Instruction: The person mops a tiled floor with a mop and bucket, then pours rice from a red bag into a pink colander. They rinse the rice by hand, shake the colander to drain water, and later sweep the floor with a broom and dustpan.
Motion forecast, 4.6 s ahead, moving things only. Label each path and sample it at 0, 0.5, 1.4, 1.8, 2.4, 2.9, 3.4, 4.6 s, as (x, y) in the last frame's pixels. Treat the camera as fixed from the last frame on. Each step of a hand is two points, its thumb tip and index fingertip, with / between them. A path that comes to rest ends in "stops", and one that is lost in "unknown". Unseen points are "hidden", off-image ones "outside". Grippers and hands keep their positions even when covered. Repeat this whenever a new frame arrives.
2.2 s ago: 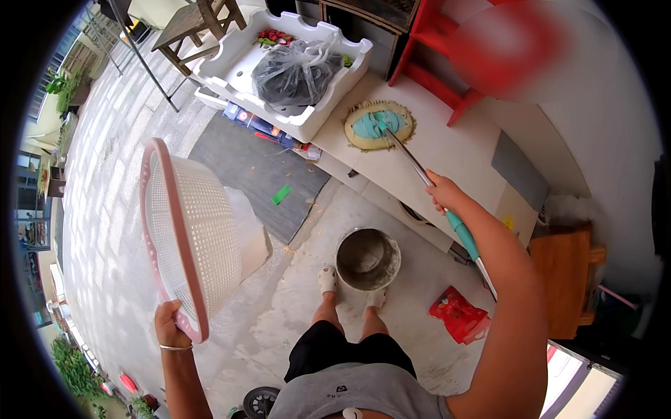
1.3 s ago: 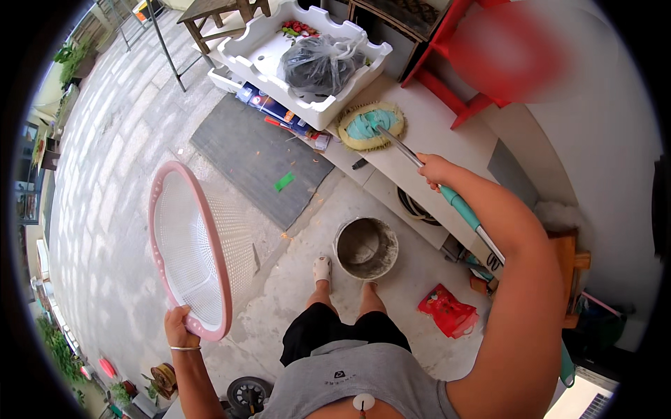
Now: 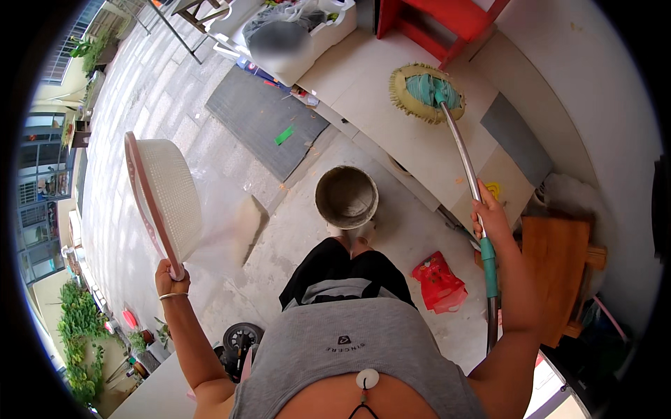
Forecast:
long-handled teal and yellow mop: (464, 157) (442, 143) (375, 197) (450, 137) (376, 218) (483, 175) (418, 220) (393, 225)
pink-rimmed white colander: (163, 201) (157, 210) (161, 189) (163, 176) (184, 157) (184, 143) (204, 138) (184, 134)
translucent plastic bag of grain: (233, 228) (232, 224) (209, 205) (213, 192) (231, 194) (230, 168) (246, 178) (230, 174)
left hand: (170, 258)/(167, 262) (169, 266)/(165, 272) (159, 235)/(158, 237) (159, 225)/(158, 227) (168, 206)/(168, 207) (166, 194)/(165, 194) (182, 185)/(181, 186) (166, 189)/(165, 190)
right hand: (476, 203)/(478, 181) (442, 157)/(442, 141) (383, 235)/(389, 211) (448, 153)/(454, 139) (371, 244)/(383, 228) (477, 183)/(484, 175) (412, 232)/(421, 222) (391, 258)/(402, 237)

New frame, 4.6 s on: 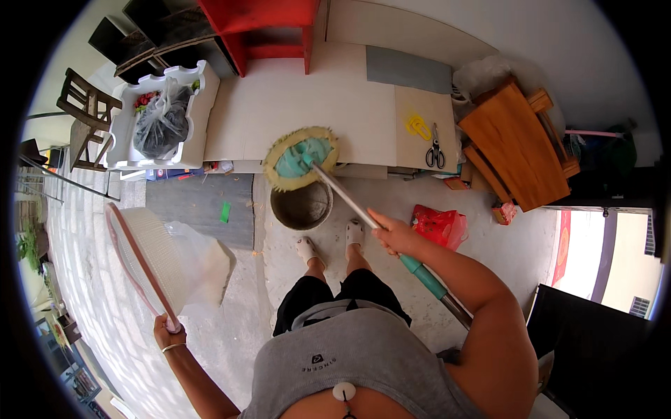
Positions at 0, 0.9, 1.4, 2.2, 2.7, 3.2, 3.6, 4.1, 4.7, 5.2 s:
long-handled teal and yellow mop: (356, 207) (344, 164) (363, 92) (367, 90) (345, 147) (294, 190) (270, 135) (288, 187) (345, 184) (385, 203)
pink-rimmed white colander: (147, 260) (156, 287) (157, 296) (158, 280) (157, 277) (168, 287) (167, 285) (166, 299) (167, 288) (164, 218)
translucent plastic bag of grain: (204, 267) (213, 285) (211, 286) (214, 274) (212, 281) (218, 280) (219, 289) (218, 294) (218, 295) (213, 256)
left hand: (164, 315)/(164, 316) (178, 335)/(178, 337) (177, 342)/(177, 344) (178, 329)/(178, 332) (174, 327)/(174, 330) (185, 335)/(185, 337) (187, 334)/(187, 337) (187, 345)/(187, 346) (185, 337)/(186, 340) (162, 283)/(163, 278)
right hand: (375, 234)/(371, 212) (357, 184)/(353, 164) (357, 97)/(360, 96) (381, 114)/(377, 93) (375, 172)/(357, 149) (318, 207)/(298, 188) (276, 154)/(271, 131) (313, 206)/(290, 185) (401, 225)/(382, 205) (447, 279)/(448, 273)

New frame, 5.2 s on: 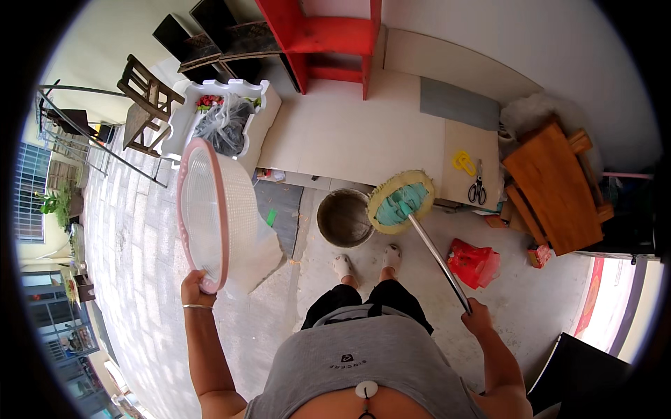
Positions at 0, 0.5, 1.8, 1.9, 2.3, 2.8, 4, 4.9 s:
long-handled teal and yellow mop: (423, 234) (459, 159) (472, 96) (466, 92) (434, 90) stops
pink-rimmed white colander: (215, 215) (250, 64) (318, 136) (318, 137) (345, 130) (408, 164) (377, 221) (375, 267)
translucent plastic bag of grain: (255, 257) (281, 148) (347, 127) (344, 123) (287, 124) (303, 138) stops
left hand: (202, 270)/(204, 266) (227, 127)/(228, 124) (300, 163)/(299, 160) (302, 163)/(299, 163) (324, 156)/(321, 154) (285, 172)/(286, 178) (340, 163)/(330, 144) (345, 277)/(342, 281)
right hand: (467, 313)/(469, 308) (485, 284)/(488, 284) (497, 93)/(495, 93) (494, 90)/(495, 90) (427, 95)/(425, 99) (442, 159)/(438, 155) (410, 211)/(407, 208) (404, 278)/(405, 273)

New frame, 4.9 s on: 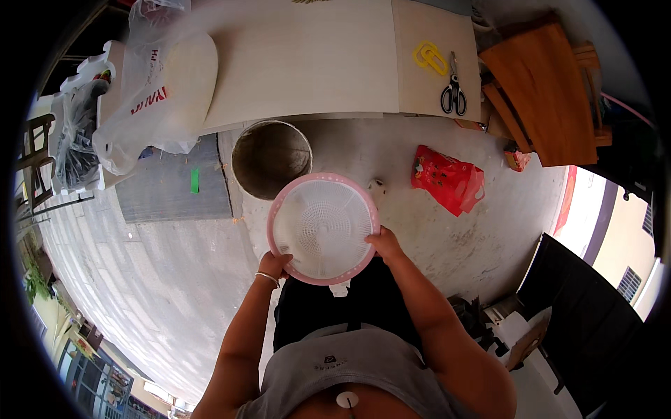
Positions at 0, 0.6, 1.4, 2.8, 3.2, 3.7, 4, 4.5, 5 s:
pink-rimmed white colander: (324, 228) (357, 222) (372, 213) (447, 177) (456, 192) (445, 271) (441, 296) (471, 313) (513, 295)
red rice bag: (448, 179) (455, 183) (456, 175) (420, 164) (425, 175) (457, 302) (437, 338) (454, 303) (508, 277)
dirty bucket with wire handle: (272, 159) (272, 159) (272, 159) (272, 159) (275, 158) (363, 170) (442, 201) (553, 227) (579, 222)
left hand: (290, 255)/(288, 257) (341, 249)/(337, 250) (358, 242)/(355, 244) (274, 205)/(270, 204) (265, 188)/(260, 186) (360, 177)/(358, 182) (448, 204)/(445, 206) (560, 230)/(556, 230) (583, 226)/(582, 224)
right hand: (366, 235)/(366, 224) (466, 215)/(466, 210) (448, 188)/(452, 176) (468, 196)/(464, 193) (472, 218)/(469, 214) (446, 300)/(445, 297) (435, 323)/(433, 324) (458, 334)/(457, 334) (506, 310)/(503, 308)

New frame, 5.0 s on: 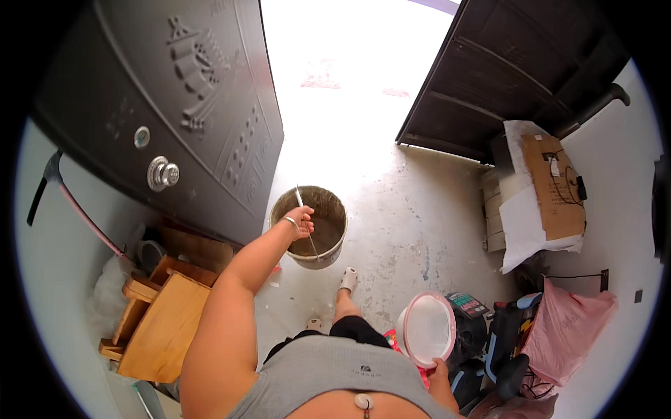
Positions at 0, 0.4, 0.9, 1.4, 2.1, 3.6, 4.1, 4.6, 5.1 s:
pink-rimmed white colander: (428, 330) (424, 235) (415, 128) (386, 84) (356, 54) (319, 53) (329, 94) (324, 103) (319, 102)
red rice bag: (394, 341) (397, 267) (396, 164) (370, 109) (346, 78) (336, 47) (333, 51) stops
dirty bucket with wire handle: (309, 225) (311, 158) (314, 106) (308, 80) (290, 83) stops
left hand: (315, 211)/(311, 219) (314, 138)/(310, 145) (318, 90)/(315, 94) (305, 70)/(304, 72) (293, 77)/(292, 78) (329, 68)/(326, 72) (349, 104)/(349, 110) (332, 115)/(331, 120) (343, 97)/(349, 102)
right hand: (434, 360)/(432, 358) (434, 271)/(433, 271) (431, 156)/(431, 162) (400, 104)/(401, 109) (377, 64)/(377, 68) (338, 52)/(338, 54) (344, 46)/(344, 48) (352, 43)/(352, 44) (349, 38)/(349, 39)

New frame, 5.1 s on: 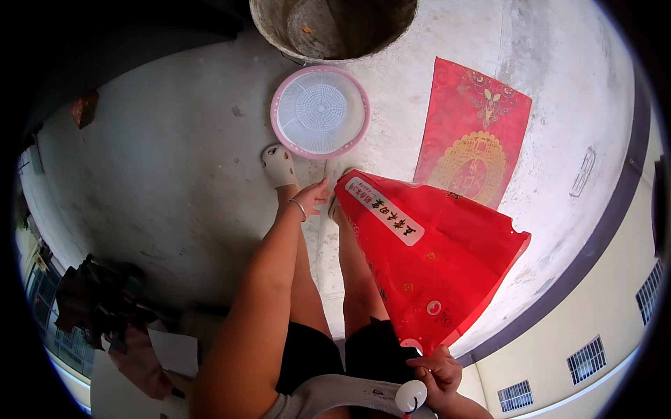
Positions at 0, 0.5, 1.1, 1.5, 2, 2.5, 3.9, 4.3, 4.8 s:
red rice bag: (430, 255) (363, 242) (300, 216) (284, 207) (267, 208) (270, 208) (272, 201) (272, 204) (270, 192)
left hand: (324, 179)/(327, 185) (269, 191)/(283, 189) (248, 211)/(258, 208) (225, 232)/(239, 226) (215, 243)/(225, 231) (218, 246)/(225, 235) (218, 236)/(227, 225) (220, 240)/(228, 230) (214, 201)/(223, 199)
right hand: (417, 367)/(412, 364) (348, 382)/(338, 375) (304, 333)/(286, 323) (335, 235)/(340, 206) (306, 180)/(304, 169) (312, 168)/(308, 162) (308, 196)/(304, 188) (309, 181)/(306, 173) (277, 238)/(273, 216)

